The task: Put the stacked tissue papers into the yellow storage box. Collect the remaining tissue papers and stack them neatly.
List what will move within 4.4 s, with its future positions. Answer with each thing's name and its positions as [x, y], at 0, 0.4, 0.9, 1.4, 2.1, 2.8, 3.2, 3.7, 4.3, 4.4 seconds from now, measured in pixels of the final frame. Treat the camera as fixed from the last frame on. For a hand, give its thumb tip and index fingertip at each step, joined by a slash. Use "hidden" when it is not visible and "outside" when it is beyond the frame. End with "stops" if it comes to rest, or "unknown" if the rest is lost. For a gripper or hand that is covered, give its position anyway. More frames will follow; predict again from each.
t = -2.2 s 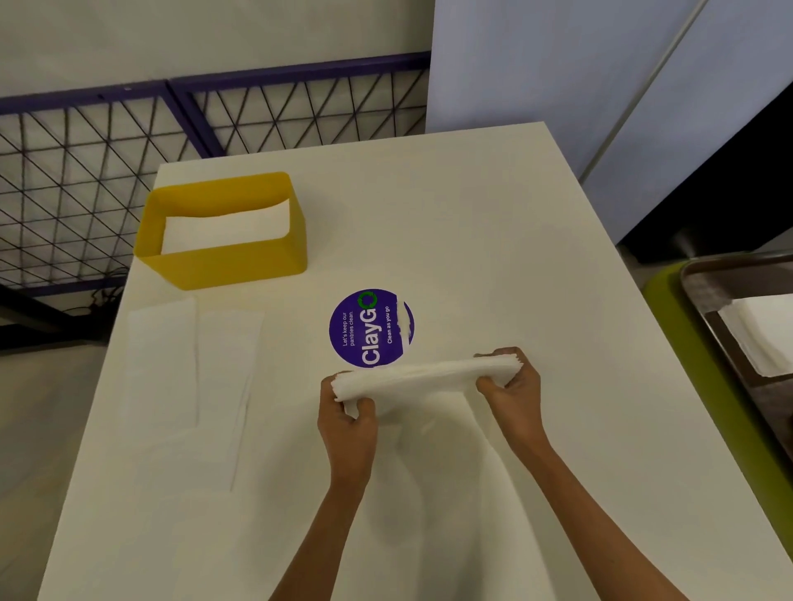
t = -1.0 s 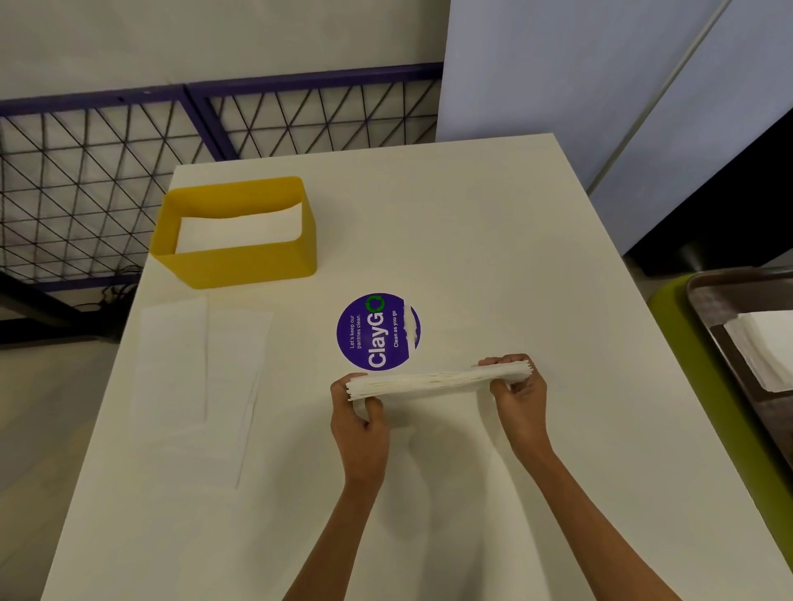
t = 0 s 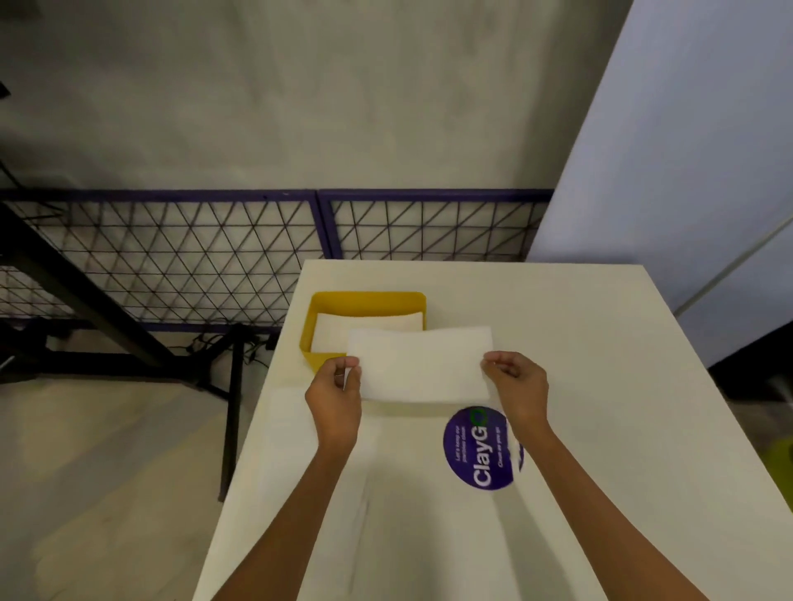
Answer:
stack of white tissues: [419, 364] [377, 320] [365, 330] [365, 332] stops
thin bunch of white tissues: [325, 496] [325, 496] [325, 496] [325, 496] [325, 496] [325, 496] [325, 496] [316, 475] [346, 459] [357, 472]
left hand: [353, 367]/[356, 361] [316, 319]/[323, 311] [325, 332]/[324, 329] [330, 339]/[316, 363] [341, 339]/[319, 361] [299, 342]/[289, 319] [283, 422]/[264, 408] [301, 453]/[264, 451] [325, 451]/[324, 440] [337, 458]/[336, 453]
right hand: [485, 363]/[484, 358] [435, 309]/[428, 304] [420, 319]/[412, 316] [421, 326]/[416, 324] [396, 331]/[413, 343] [394, 339]/[384, 327] [367, 413]/[357, 407] [380, 453]/[370, 450] [367, 426]/[345, 436] [362, 439]/[349, 444]

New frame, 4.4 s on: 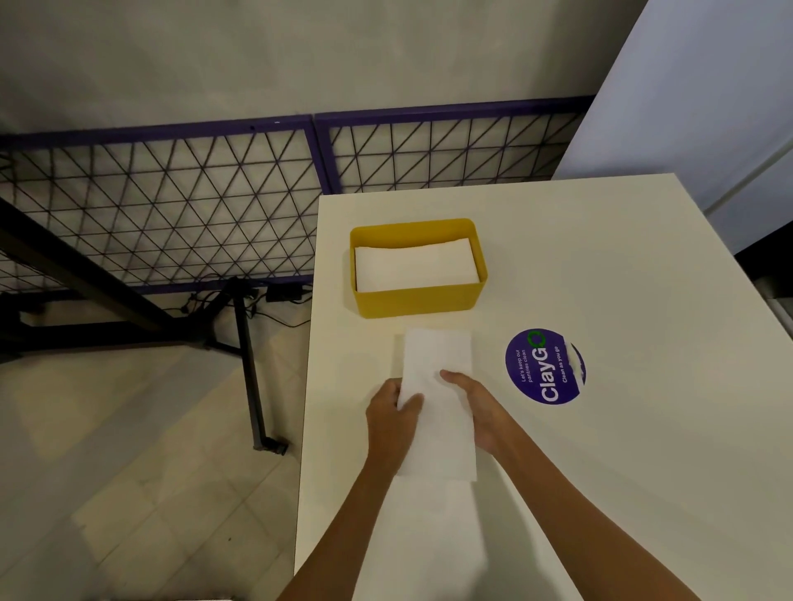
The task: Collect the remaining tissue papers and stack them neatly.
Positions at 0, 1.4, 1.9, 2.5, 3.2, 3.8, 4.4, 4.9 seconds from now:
thin bunch of white tissues: [437, 404] [457, 375] [466, 380] [471, 377] [473, 374] [445, 367] [431, 338] [428, 328]
left hand: [417, 393]/[415, 388] [432, 350]/[423, 324] [448, 357]/[432, 337] [444, 355]/[449, 362] [439, 366]/[409, 359] [397, 392]/[396, 376] [382, 344]/[381, 331] [380, 339]/[372, 329]
right hand: [439, 372]/[423, 378] [491, 383]/[476, 382] [507, 358]/[483, 362] [519, 358]/[496, 350] [484, 351]/[478, 345] [497, 351]/[496, 336] [473, 338]/[476, 322] [469, 327]/[475, 312]

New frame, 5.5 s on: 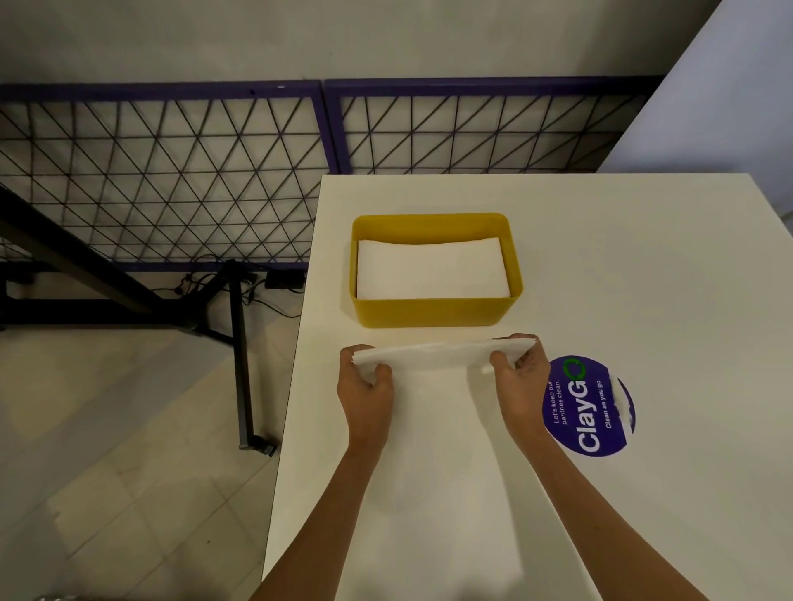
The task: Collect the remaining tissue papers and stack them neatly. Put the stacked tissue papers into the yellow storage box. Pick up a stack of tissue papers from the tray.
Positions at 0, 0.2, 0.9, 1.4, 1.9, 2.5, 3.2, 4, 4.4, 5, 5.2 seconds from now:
thin bunch of white tissues: [442, 354] [442, 349] [430, 258] [429, 259] [431, 271] stops
left hand: [379, 366]/[374, 348] [380, 361]/[372, 343] [345, 266]/[352, 257] [363, 254]/[364, 260] [374, 283]/[363, 312] [391, 274]/[367, 308] [425, 274]/[404, 241] outside outside outside outside
right hand: [491, 353]/[502, 339] [493, 348]/[502, 336] [521, 247]/[516, 241] [507, 241]/[493, 236] [511, 257]/[496, 258] [507, 257]/[496, 256] [534, 258]/[531, 243] outside outside outside outside

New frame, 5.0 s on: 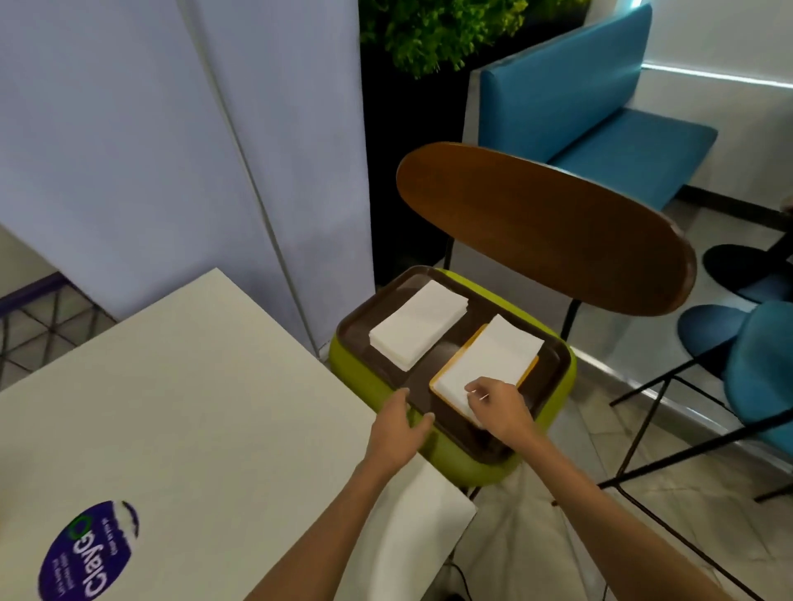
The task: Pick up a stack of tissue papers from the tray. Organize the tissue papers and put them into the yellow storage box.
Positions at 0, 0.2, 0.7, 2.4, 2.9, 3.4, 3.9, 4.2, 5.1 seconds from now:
thick stack of white tissues: [491, 366] [491, 366] [489, 369] [425, 347] [274, 421] outside outside outside outside
left hand: [433, 411]/[409, 387] [459, 388]/[436, 372] [476, 390]/[444, 373] [414, 316]/[392, 298] [199, 442]/[195, 421] outside outside outside outside
right hand: [471, 393]/[467, 387] [491, 368]/[482, 363] [493, 358]/[488, 350] [456, 330]/[442, 341] [354, 344]/[308, 378] [138, 568]/[137, 567] outside outside outside

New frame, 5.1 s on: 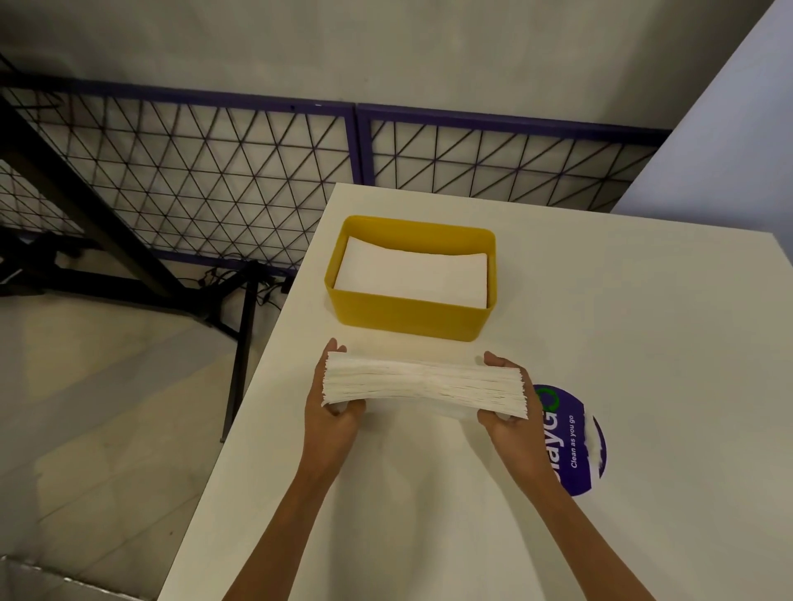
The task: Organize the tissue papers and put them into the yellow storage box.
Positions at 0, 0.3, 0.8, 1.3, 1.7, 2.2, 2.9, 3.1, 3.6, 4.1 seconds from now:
thick stack of white tissues: [424, 385] [423, 383] [430, 366] [415, 254] [417, 233] [416, 257] [420, 259] [418, 260] [416, 269] [414, 267]
left hand: [364, 384]/[335, 341] [361, 385]/[357, 353] [352, 369]/[350, 344] [329, 252]/[300, 234] [342, 222]/[325, 207] [351, 241]/[339, 221] [354, 249]/[342, 215] [351, 244]/[357, 204] [345, 282]/[352, 254] [340, 266]/[359, 240]
right hand: [469, 402]/[487, 359] [471, 395]/[482, 361] [498, 380]/[501, 348] [499, 254]/[534, 233] [492, 231]/[511, 219] [486, 260]/[500, 246] [480, 248]/[495, 221] [477, 272]/[473, 243] [481, 346]/[486, 298] [475, 286]/[478, 249]

